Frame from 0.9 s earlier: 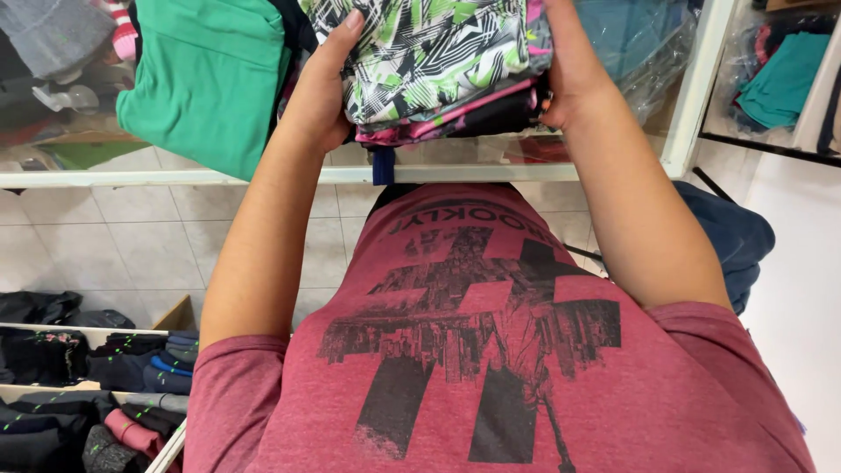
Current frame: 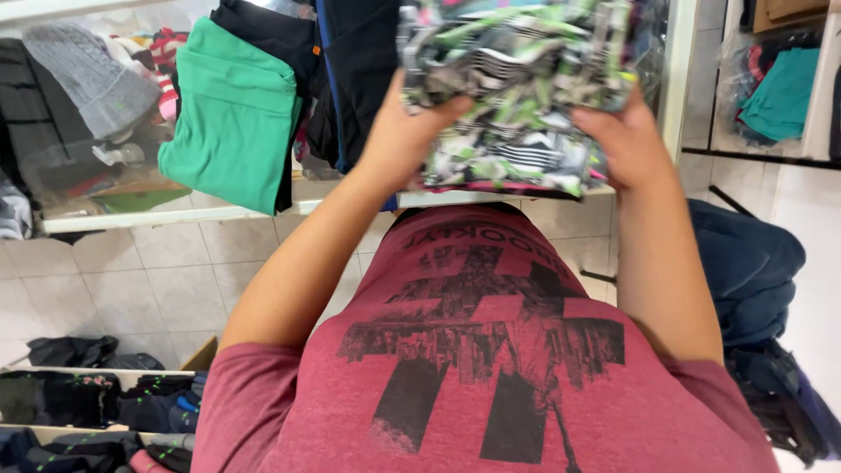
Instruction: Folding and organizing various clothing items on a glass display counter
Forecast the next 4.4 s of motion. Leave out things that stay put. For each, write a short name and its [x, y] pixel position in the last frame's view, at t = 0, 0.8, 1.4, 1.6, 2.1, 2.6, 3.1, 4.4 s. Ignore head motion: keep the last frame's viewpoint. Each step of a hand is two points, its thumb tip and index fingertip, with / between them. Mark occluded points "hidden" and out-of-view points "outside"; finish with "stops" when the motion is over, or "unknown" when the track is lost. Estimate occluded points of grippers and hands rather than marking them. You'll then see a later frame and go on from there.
stack of folded patterned leggings: [515, 99] [628, 105] [612, 95] stops
black leggings with green sticker: [371, 59] [371, 59] [371, 59] [371, 59] [371, 59] [379, 86] [389, 166] [406, 162]
left hand: [468, 106]/[447, 65] [600, 140]/[543, 113] [380, 162]/[383, 142] [368, 158]/[376, 143] [359, 177]/[373, 155] [372, 188]/[378, 151] [425, 231]/[392, 173] [404, 226]/[393, 206]
right hand: [575, 119]/[591, 70] [705, 101]/[712, 86] [483, 165]/[491, 126] [459, 141]/[489, 94] [434, 91]/[441, 59] [403, 32]/[422, 35] [426, 260]/[416, 258] [480, 197]/[488, 180]

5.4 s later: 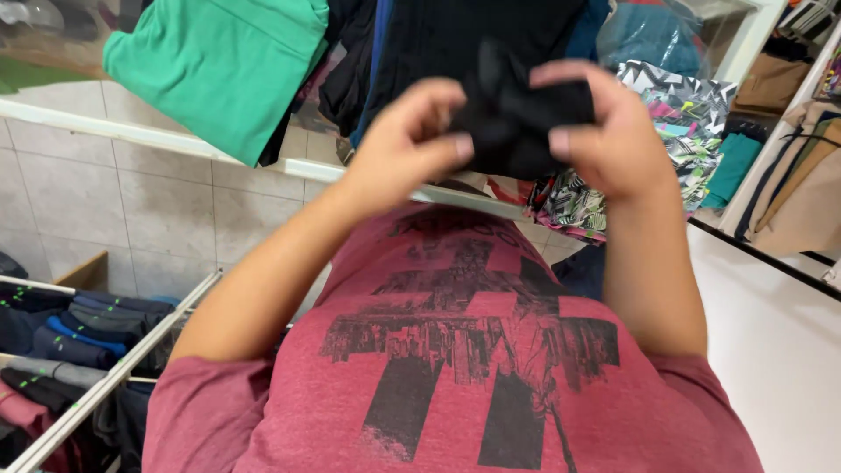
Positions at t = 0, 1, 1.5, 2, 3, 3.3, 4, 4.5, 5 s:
black leggings with green sticker: [493, 99] [484, 153] [480, 151] [481, 78] [482, 84] [489, 74] [482, 71] stops
stack of folded green and black leggings: [223, 68] [223, 68] [223, 68] [223, 68] [223, 68] [223, 68] [223, 68] [218, 56] [180, 106]
left hand: [468, 154]/[469, 111] [490, 197]/[490, 181] [425, 250]/[467, 203] [433, 42]/[432, 10] [445, 62]/[432, 34] [450, 12]/outside [266, 101]/[220, 65] [182, 68]/[136, 17] [143, 134]/[159, 114]
right hand: [550, 151]/[543, 81] [511, 295]/[497, 288] [527, 235]/[535, 205] [529, 22]/outside [546, 69]/[553, 36] [557, 8]/outside [558, 30]/outside [268, 126]/[300, 88] [201, 113]/[240, 81]

